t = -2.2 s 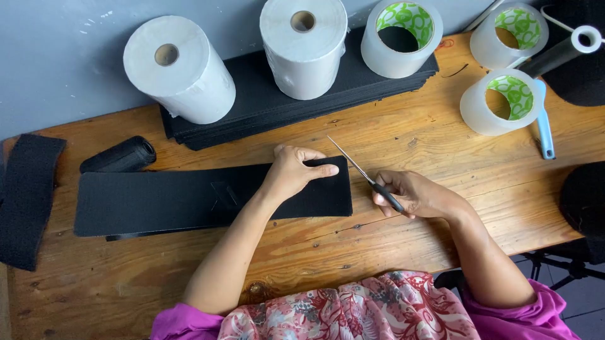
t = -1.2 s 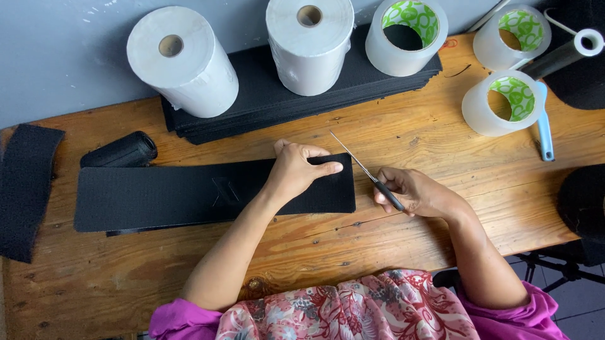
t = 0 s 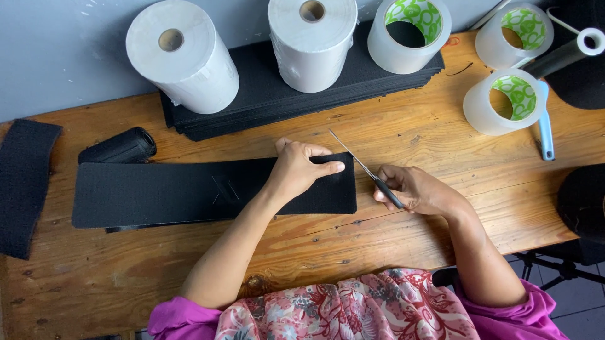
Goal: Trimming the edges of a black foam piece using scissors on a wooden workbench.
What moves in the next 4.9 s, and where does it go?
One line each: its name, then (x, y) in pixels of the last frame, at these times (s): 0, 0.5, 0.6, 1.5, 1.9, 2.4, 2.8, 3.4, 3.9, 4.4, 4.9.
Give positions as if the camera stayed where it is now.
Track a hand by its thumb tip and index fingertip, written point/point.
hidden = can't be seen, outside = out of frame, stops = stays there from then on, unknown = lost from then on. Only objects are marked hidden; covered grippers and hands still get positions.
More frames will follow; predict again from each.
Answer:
black-handled scissors: (373, 177) (374, 177) (373, 177) (379, 179) (378, 178) (375, 177) (375, 178) (374, 178) (375, 176) (382, 177) (392, 169)
right hand: (373, 198)/(381, 195) (371, 197)/(383, 195) (372, 199)/(383, 196) (376, 202)/(385, 197) (375, 200)/(385, 196) (373, 201)/(383, 197) (372, 199)/(381, 197) (370, 200)/(385, 197) (374, 199)/(389, 193) (378, 198)/(390, 194) (393, 192)/(398, 191)

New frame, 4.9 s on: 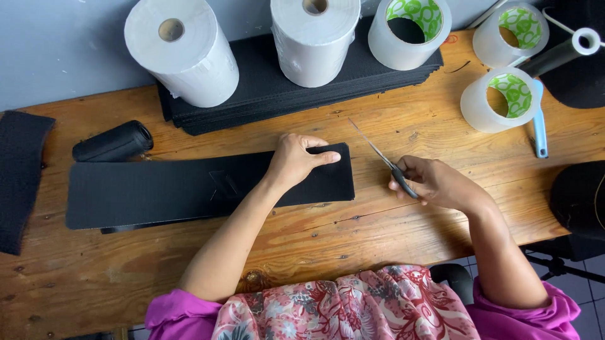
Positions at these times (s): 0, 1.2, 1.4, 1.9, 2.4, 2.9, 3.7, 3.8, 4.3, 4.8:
black-handled scissors: (390, 165) (393, 162) (383, 164) (373, 163) (372, 161) (380, 175) (377, 180) (377, 180) (372, 177) (369, 176)
layered black foam strip with logo: (212, 188) (214, 190) (213, 190) (210, 194) (209, 194) (203, 186) stops
right hand: (392, 188)/(396, 187) (357, 181)/(375, 166) (354, 181)/(371, 168) (351, 182)/(364, 169) (350, 184)/(363, 170) (375, 200)/(377, 195) (376, 199)/(388, 204) (379, 198)/(389, 202) (374, 195)/(386, 200) (371, 193)/(381, 200)

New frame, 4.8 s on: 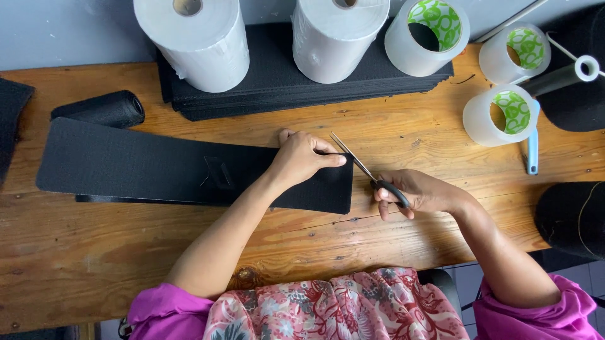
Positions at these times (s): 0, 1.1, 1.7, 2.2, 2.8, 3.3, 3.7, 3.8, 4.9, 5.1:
black-handled scissors: (373, 178) (370, 177) (371, 177) (372, 178) (376, 179) (377, 177) (388, 176) (392, 170) (367, 178) (367, 177)
right hand: (375, 196)/(382, 203) (369, 195)/(379, 201) (370, 195)/(384, 201) (368, 200)/(383, 203) (374, 201)/(390, 202) (374, 199)/(392, 201) (383, 197)/(391, 194) (393, 193)/(396, 179) (360, 193)/(367, 204) (360, 191)/(367, 204)

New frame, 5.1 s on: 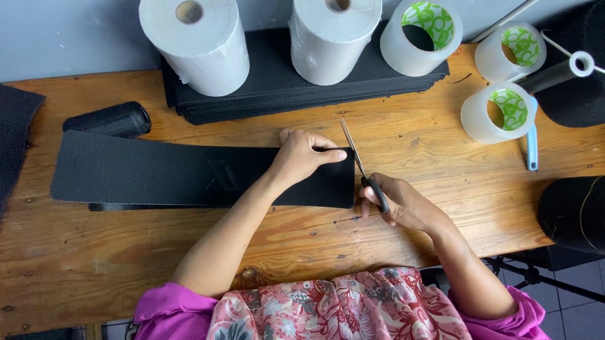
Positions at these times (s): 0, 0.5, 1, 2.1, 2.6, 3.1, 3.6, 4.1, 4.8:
black-handled scissors: (365, 176) (365, 176) (364, 175) (380, 170) (399, 150) (378, 147) (393, 170) stops
layered black foam strip with logo: (204, 177) (203, 177) (203, 177) (207, 176) (209, 178) (212, 180) (219, 184) (221, 182) (232, 187)
left hand: (345, 154)/(344, 152) (344, 154)/(343, 152) (342, 155)/(341, 152) (345, 156)/(342, 151) (345, 153)/(341, 148) (346, 148)/(342, 143) (351, 149)/(349, 142) (339, 145)/(338, 130) (191, 206)/(175, 164)
right hand: (359, 190)/(366, 202) (358, 193)/(368, 202) (358, 194)/(370, 201) (377, 195)/(381, 194) (412, 174)/(427, 161) (388, 168)/(401, 149) (354, 177)/(356, 162) (348, 162)/(351, 167) (359, 154)/(362, 161)

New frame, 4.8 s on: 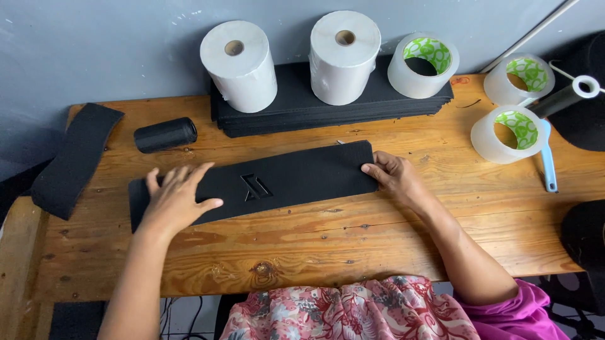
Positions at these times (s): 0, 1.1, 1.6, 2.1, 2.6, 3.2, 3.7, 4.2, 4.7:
layered black foam strip with logo: (253, 186) (264, 209) (271, 210) (274, 235) (277, 218) (269, 228) (256, 244) (285, 231) (286, 222)
left hand: (218, 199)/(210, 164) (327, 161)/(316, 113) (266, 265)/(261, 239) (326, 158)/(325, 141) (269, 237)/(257, 197) (210, 266)/(227, 244) (184, 315)/(191, 273) (336, 162)/(330, 146) (313, 175)/(309, 145)
right hand: (367, 165)/(370, 172) (356, 147)/(357, 145) (357, 133)/(358, 129) (338, 152)/(343, 154) (360, 139)/(367, 135) (344, 144)/(357, 144) (329, 164)/(341, 162) (354, 143)/(355, 145) (361, 137)/(360, 139)

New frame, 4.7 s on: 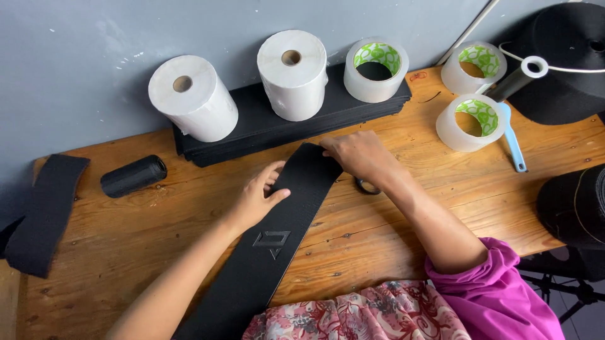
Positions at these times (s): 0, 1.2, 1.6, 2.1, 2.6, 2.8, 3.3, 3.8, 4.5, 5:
layered black foam strip with logo: (268, 244) (268, 251) (265, 248) (256, 250) stops
left hand: (289, 192)/(281, 162) (319, 161)/(294, 175) (311, 160)/(296, 176) (288, 160)/(275, 179) (286, 166)/(277, 179) (287, 165)/(279, 177) (286, 165)/(282, 171) (284, 169)/(279, 176) (284, 168)/(279, 176) (286, 164)/(282, 172)
right hand: (329, 147)/(329, 149) (323, 161)/(322, 160) (317, 164)/(318, 161) (312, 172)/(318, 171) (315, 182)/(319, 181) (313, 179)/(320, 182) (312, 177)/(319, 181) (312, 177)/(317, 179) (313, 174)/(320, 180) (312, 172)/(319, 181)

